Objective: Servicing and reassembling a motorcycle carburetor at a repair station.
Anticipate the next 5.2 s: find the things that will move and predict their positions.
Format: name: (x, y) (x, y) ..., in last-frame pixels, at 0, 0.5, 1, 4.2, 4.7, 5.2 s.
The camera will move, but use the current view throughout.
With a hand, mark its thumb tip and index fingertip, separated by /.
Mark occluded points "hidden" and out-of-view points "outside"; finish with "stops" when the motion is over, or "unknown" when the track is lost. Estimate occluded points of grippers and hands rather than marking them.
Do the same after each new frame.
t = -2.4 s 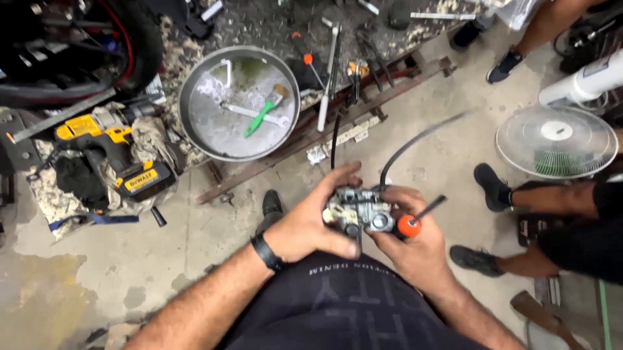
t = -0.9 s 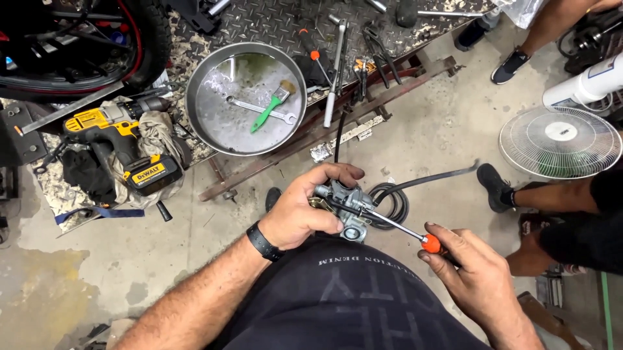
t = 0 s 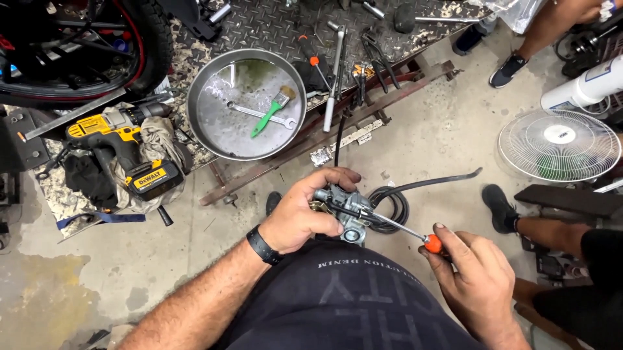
silver carburetor with hose: (345, 211) (346, 221) (345, 218) hidden hidden (390, 117)
orange and black screwdriver: (432, 243) (425, 243) (420, 238) (368, 84) stops
left hand: (338, 233)/(350, 192) (359, 207)/(352, 198) (357, 208)/(352, 197) unknown
right hand: (427, 248)/(440, 229) (420, 246)/(434, 228) (413, 236)/(422, 237) (480, 221)/(480, 210) (475, 223)/(475, 209) (575, 221)/(585, 193)

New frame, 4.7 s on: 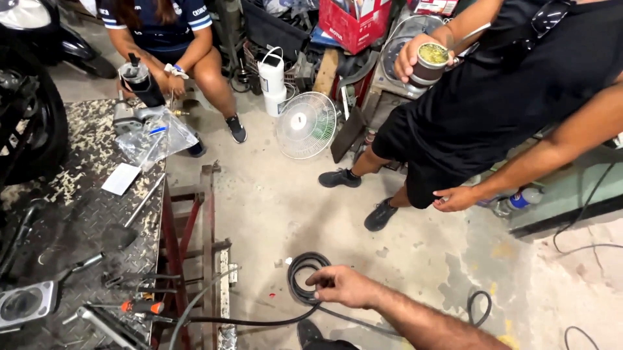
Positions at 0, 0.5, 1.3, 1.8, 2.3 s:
mate cup with metal straw: (429, 64) (429, 64) (429, 64) (332, 154) (340, 172)
right hand: (317, 296)/(307, 282) (327, 256)/(309, 236) (245, 334)/(230, 313) (343, 187)/(341, 163) (330, 208)/(320, 168)

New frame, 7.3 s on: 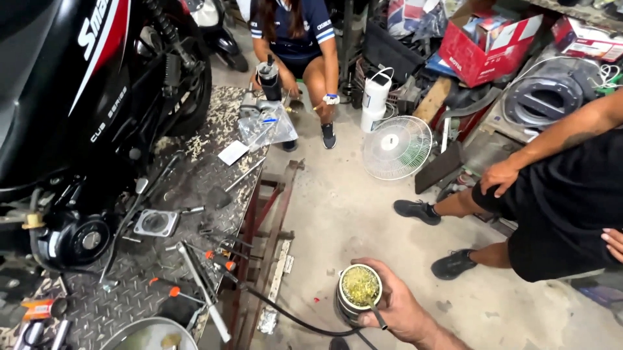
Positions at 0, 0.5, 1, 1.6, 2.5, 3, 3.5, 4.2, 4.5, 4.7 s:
mate cup with metal straw: (358, 292) (359, 288) (353, 285) outside outside outside outside outside (318, 320) (317, 327)
right hand: (359, 318)/(356, 263) (359, 320)/(355, 263) (355, 324)/(349, 253) outside/(250, 342) outside (232, 329)/outside outside/(212, 338) outside/(266, 308) outside/(306, 283) outside/(311, 285)

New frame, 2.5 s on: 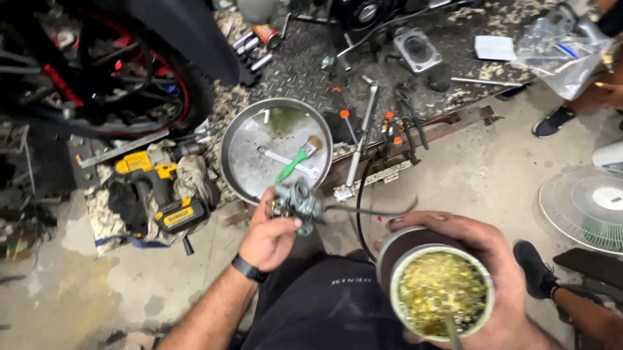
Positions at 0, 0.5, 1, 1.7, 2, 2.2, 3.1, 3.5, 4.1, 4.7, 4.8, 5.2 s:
silver carburetor with hose: (296, 204) (301, 189) (311, 184) (329, 186) (336, 177) (331, 190) (331, 195) (333, 205) (313, 207) stops
mate cup with metal straw: (435, 287) (464, 265) (486, 266) (523, 287) (557, 301) (569, 311) (575, 316) (518, 323) (461, 324) (445, 324) stops
left hand: (301, 224)/(287, 196) (300, 213)/(295, 162) (318, 210)/(309, 164) (334, 203)/(318, 168) (344, 199)/(327, 158) (336, 209)/(320, 172) (338, 216)/(319, 176) (341, 227)/(321, 191) (321, 228)/(302, 195) (326, 226)/(307, 192) stops
right hand: (415, 341)/(442, 227) (476, 217)/(429, 212) (456, 314)/(498, 217) (494, 329)/(544, 244) (516, 336)/(570, 260) (537, 346)/(590, 273) (529, 344)/(594, 270) outside/(522, 258) outside/(462, 261) (443, 263)/(397, 258) stops

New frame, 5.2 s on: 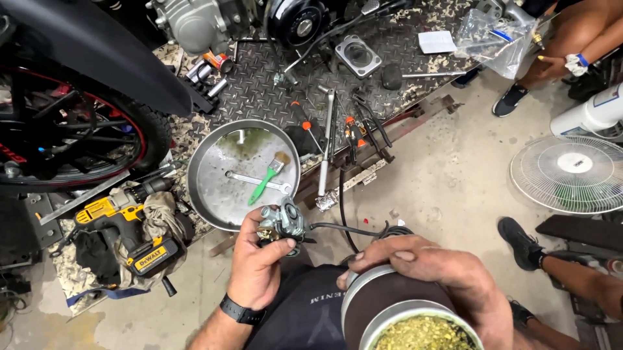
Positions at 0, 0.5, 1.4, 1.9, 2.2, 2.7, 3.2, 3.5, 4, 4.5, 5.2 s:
silver carburetor with hose: (281, 225) (280, 224) (259, 187) (243, 160) (226, 159) (163, 115) (125, 103) (135, 71) (171, 39) outside outside
left hand: (293, 243)/(271, 212) (293, 244)/(269, 213) (269, 206)/(237, 167) (250, 177)/(219, 151) (243, 178)/(207, 150) (179, 133)/(149, 98) (135, 123)/(121, 88) (146, 93)/(131, 57) (181, 65)/(175, 39) (141, 17)/(129, 2) outside
right hand: (396, 260)/(356, 267) (413, 319)/(397, 271) unknown

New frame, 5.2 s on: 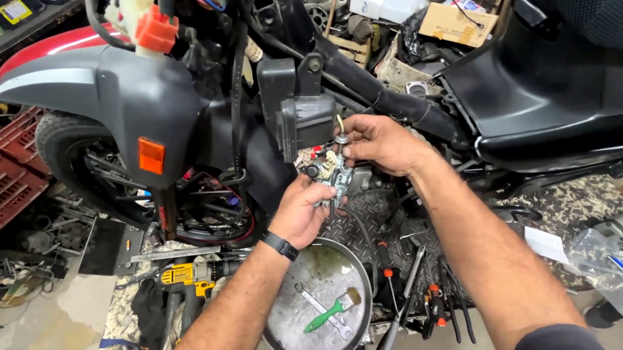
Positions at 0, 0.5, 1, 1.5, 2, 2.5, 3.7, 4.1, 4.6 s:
silver carburetor with hose: (329, 172) (330, 173) (330, 170) (330, 167) (329, 166) (331, 165) (331, 167) (318, 168) (312, 168)
throttle cable with cap and slide: (342, 139) (343, 141) (344, 139) (343, 140) (342, 140) (341, 140) (336, 134) (321, 137) (327, 137)
left hand: (340, 192)/(328, 177) (341, 191)/(333, 175) (340, 189)/(333, 175) (339, 189)/(334, 172) (337, 185)/(332, 168) (345, 179)/(336, 157) (350, 177)/(338, 160) (322, 181)/(323, 149) (309, 187)/(302, 180)
right hand: (344, 155)/(337, 135) (342, 156)/(336, 135) (346, 156)/(338, 135) (346, 158)/(339, 135) (349, 146)/(342, 136) (345, 139)/(338, 135) (338, 151)/(337, 139) (325, 144)/(316, 134) (331, 144)/(319, 133)

